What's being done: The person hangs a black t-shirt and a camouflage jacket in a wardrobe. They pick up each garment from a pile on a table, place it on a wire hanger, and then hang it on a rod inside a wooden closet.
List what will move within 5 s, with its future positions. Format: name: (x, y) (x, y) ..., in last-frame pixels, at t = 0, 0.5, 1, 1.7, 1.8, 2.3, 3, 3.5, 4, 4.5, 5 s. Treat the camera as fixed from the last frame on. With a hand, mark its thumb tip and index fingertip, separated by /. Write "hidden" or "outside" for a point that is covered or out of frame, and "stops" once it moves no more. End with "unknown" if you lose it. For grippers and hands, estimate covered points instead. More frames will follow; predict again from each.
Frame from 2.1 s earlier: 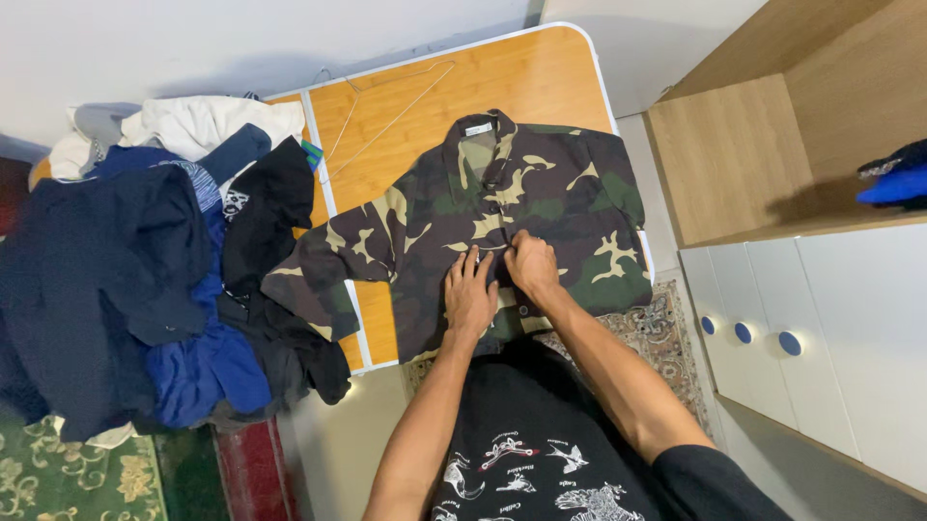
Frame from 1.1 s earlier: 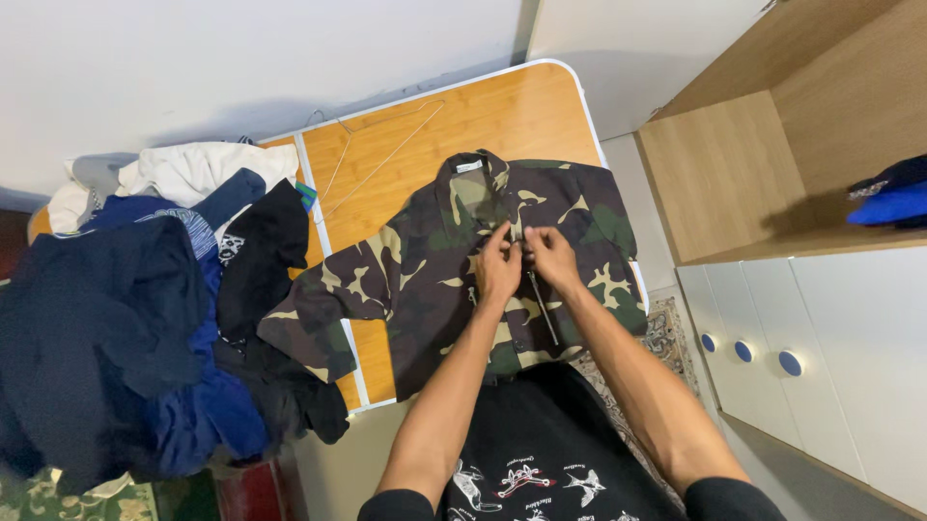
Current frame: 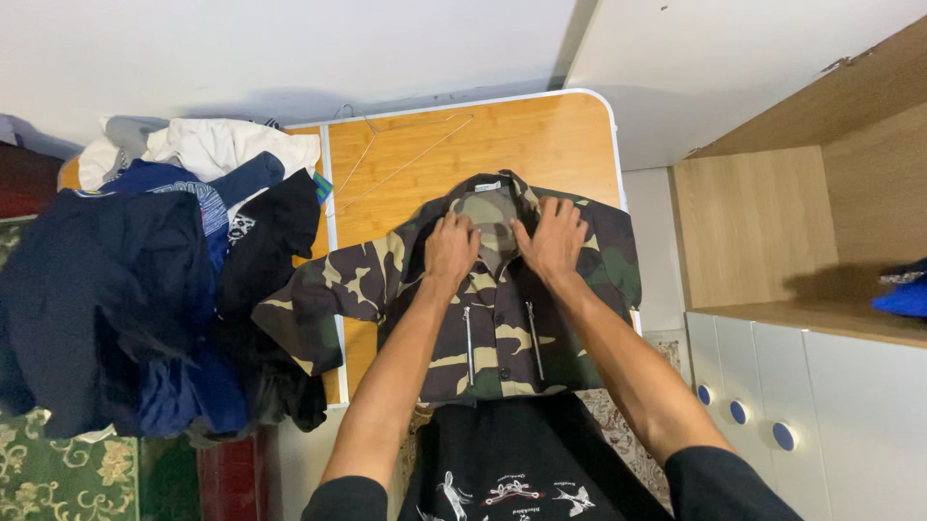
wire hanger: (385, 152) (385, 152) (385, 152) (385, 152) (385, 152) (385, 152) (377, 146) (380, 148) (357, 147) (458, 213) (509, 242)
left hand: (478, 234)/(468, 228) (450, 238)/(442, 211) (457, 210)/(452, 194) (452, 239)/(452, 208) (456, 240)/(454, 209) (400, 244)/(393, 230) (314, 179)/(307, 175) (317, 174)/(310, 174) (267, 182)/(263, 180) (334, 249)/(330, 245) (379, 274)/(390, 273)
right hand: (521, 224)/(544, 205) (537, 219)/(530, 205) (519, 202)/(510, 181) (519, 227)/(513, 204) (516, 225)/(513, 203) (482, 226)/(481, 214) (421, 244)/(422, 228) (436, 244)/(438, 231) (476, 223)/(476, 210) (572, 199)/(558, 194) (630, 258)/(612, 261)

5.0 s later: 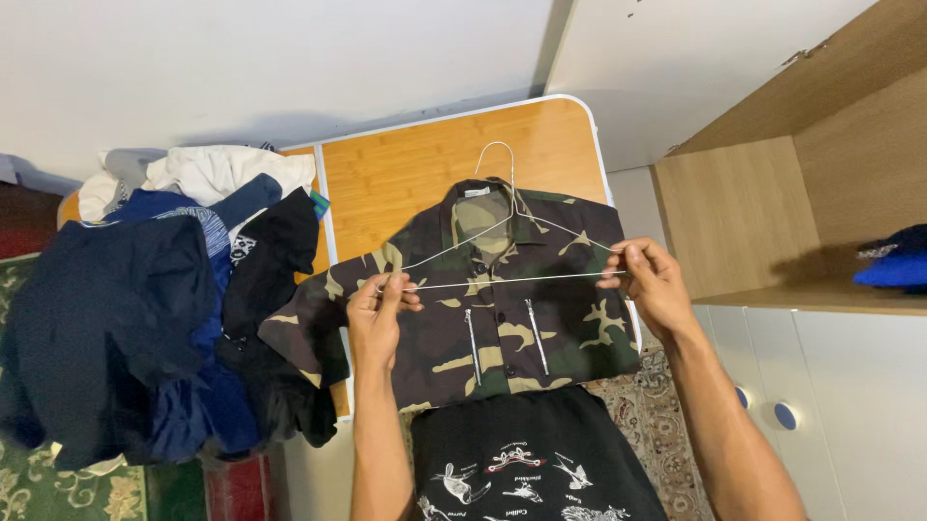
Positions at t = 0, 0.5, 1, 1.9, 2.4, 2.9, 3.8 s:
wire hanger: (514, 243) (550, 267) (590, 240) (525, 225) (473, 229) (467, 213) (473, 236)
left hand: (398, 276)/(407, 275) (445, 268)/(451, 260) (466, 226)/(448, 230) (457, 234)/(449, 232) (467, 237)/(459, 236) (462, 201)/(457, 198) (451, 206)/(447, 208)
right hand: (631, 247)/(614, 251) (590, 242)/(580, 230) (613, 215)/(610, 223) (523, 197)/(526, 199) (471, 206)/(474, 205) (472, 207)/(472, 197) (548, 222)/(548, 212)

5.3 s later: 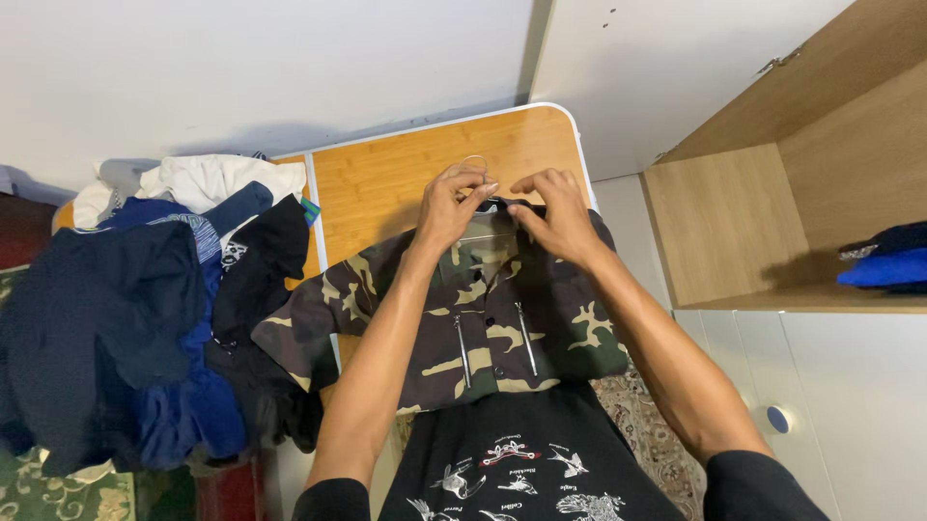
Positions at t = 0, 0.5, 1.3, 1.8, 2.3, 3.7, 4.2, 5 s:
camouflage jacket: (490, 311) (490, 300) (484, 288) (487, 283) (493, 284) stops
wire hanger: (485, 214) (487, 198) (455, 188) (462, 186) (470, 187) stops
left hand: (493, 187)/(488, 182) (457, 203)/(454, 196) (430, 185)/(427, 184) (442, 191)/(422, 179) (479, 280)/(450, 256) (486, 256)/(477, 250) stops
right hand: (514, 211)/(518, 197) (502, 186)/(503, 181) (570, 199)/(582, 199) (562, 197)/(579, 178) (523, 265)/(535, 227) (511, 257)/(515, 248) (498, 258)/(503, 247) (499, 251)/(501, 244)

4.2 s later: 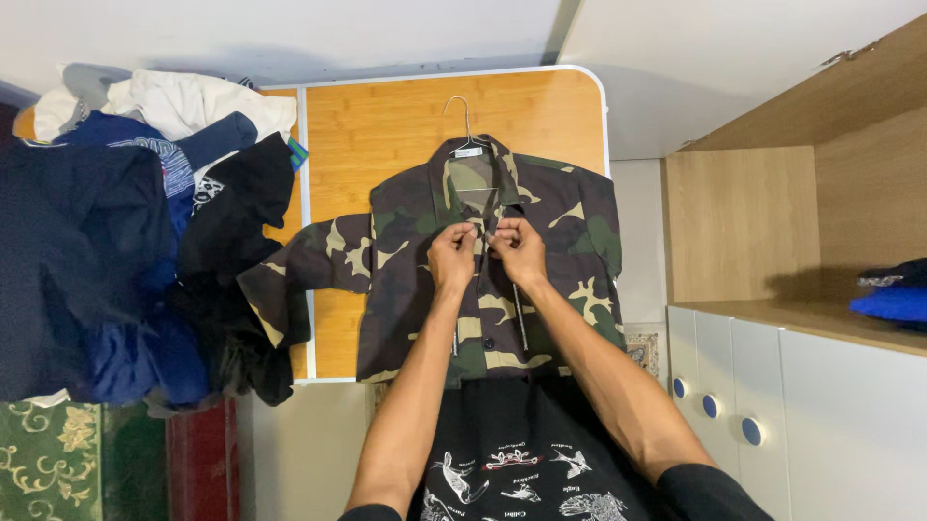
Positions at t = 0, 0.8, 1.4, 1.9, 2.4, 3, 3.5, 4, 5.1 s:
camouflage jacket: (487, 268) (485, 267) (486, 270) (486, 269) (487, 268) (486, 268) (486, 268) (486, 267) (477, 285)
left hand: (472, 232)/(469, 227) (471, 232)/(470, 226) (477, 227)/(473, 227) (472, 229)/(472, 229) (474, 236)/(462, 217) (450, 255)/(426, 224) (511, 253)/(492, 217) (513, 253)/(495, 217) (424, 184)/(416, 159)
right hand: (492, 239)/(499, 227) (494, 231)/(497, 223) (485, 235)/(503, 233) (489, 234)/(509, 229) (486, 233)/(500, 231) (524, 238)/(545, 201) (529, 211)/(542, 171) (527, 167)/(528, 152) (554, 187)/(550, 178)

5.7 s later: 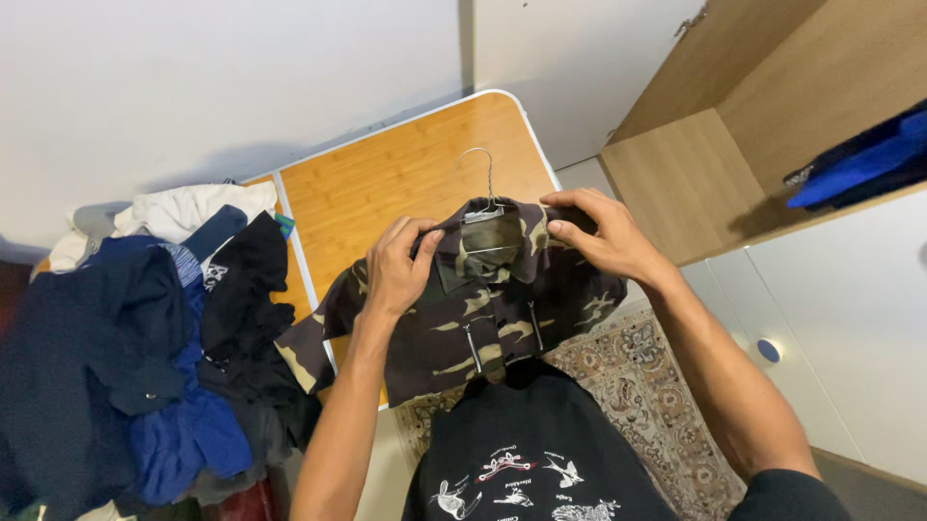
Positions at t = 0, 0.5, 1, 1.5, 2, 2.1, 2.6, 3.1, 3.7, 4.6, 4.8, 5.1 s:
camouflage jacket: (485, 297) (534, 308) (718, 319) (788, 304) (871, 298) (886, 300) (904, 338) (921, 285) outside outside outside outside
wire hanger: (490, 214) (548, 218) (744, 252) (911, 266) outside outside outside outside (891, 124) outside outside outside
left hand: (440, 232)/(432, 228) (506, 231)/(498, 224) (724, 312)/(714, 309) (890, 364)/(890, 340) (773, 194)/(770, 176) (783, 186)/(775, 182) outside outside (909, 129)/(892, 133) outside outside outside
right hand: (555, 226)/(550, 202) (666, 265)/(676, 262) (750, 336)/(782, 317) (925, 369)/(919, 362) outside outside outside outside outside outside outside outside

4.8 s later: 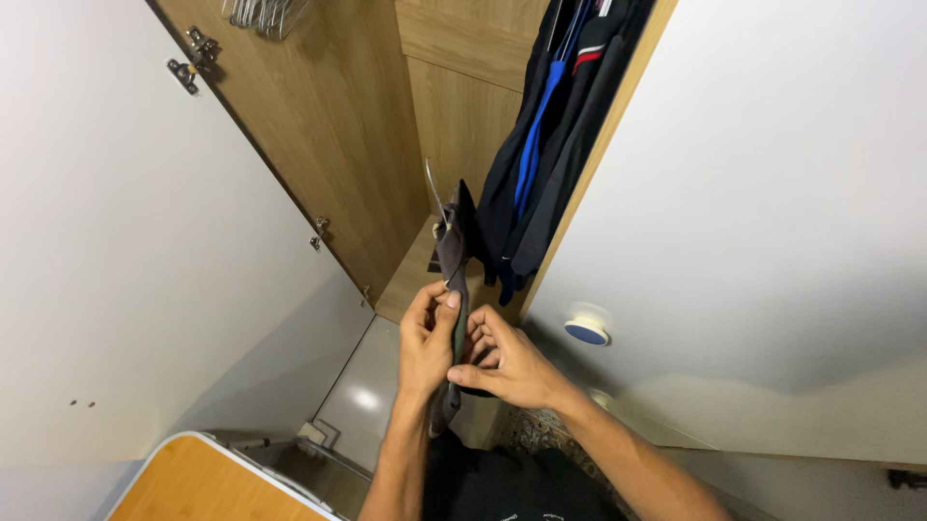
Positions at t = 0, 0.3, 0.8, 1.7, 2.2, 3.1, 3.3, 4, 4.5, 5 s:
camouflage jacket: (453, 297) (502, 244) (532, 157) outside outside outside outside outside outside outside
wire hanger: (442, 217) (496, 160) (555, 45) outside outside outside outside outside outside outside
bright blue shirt: (532, 145) (532, 145) (532, 145) (532, 145) (532, 145) (532, 145) (532, 145) outside outside outside
left hand: (455, 295)/(460, 287) (502, 242)/(504, 233) (552, 146)/(550, 119) outside outside outside outside outside outside outside
right hand: (451, 373)/(463, 334) (488, 320)/(501, 280) (524, 199)/(541, 161) outside outside outside outside outside outside outside

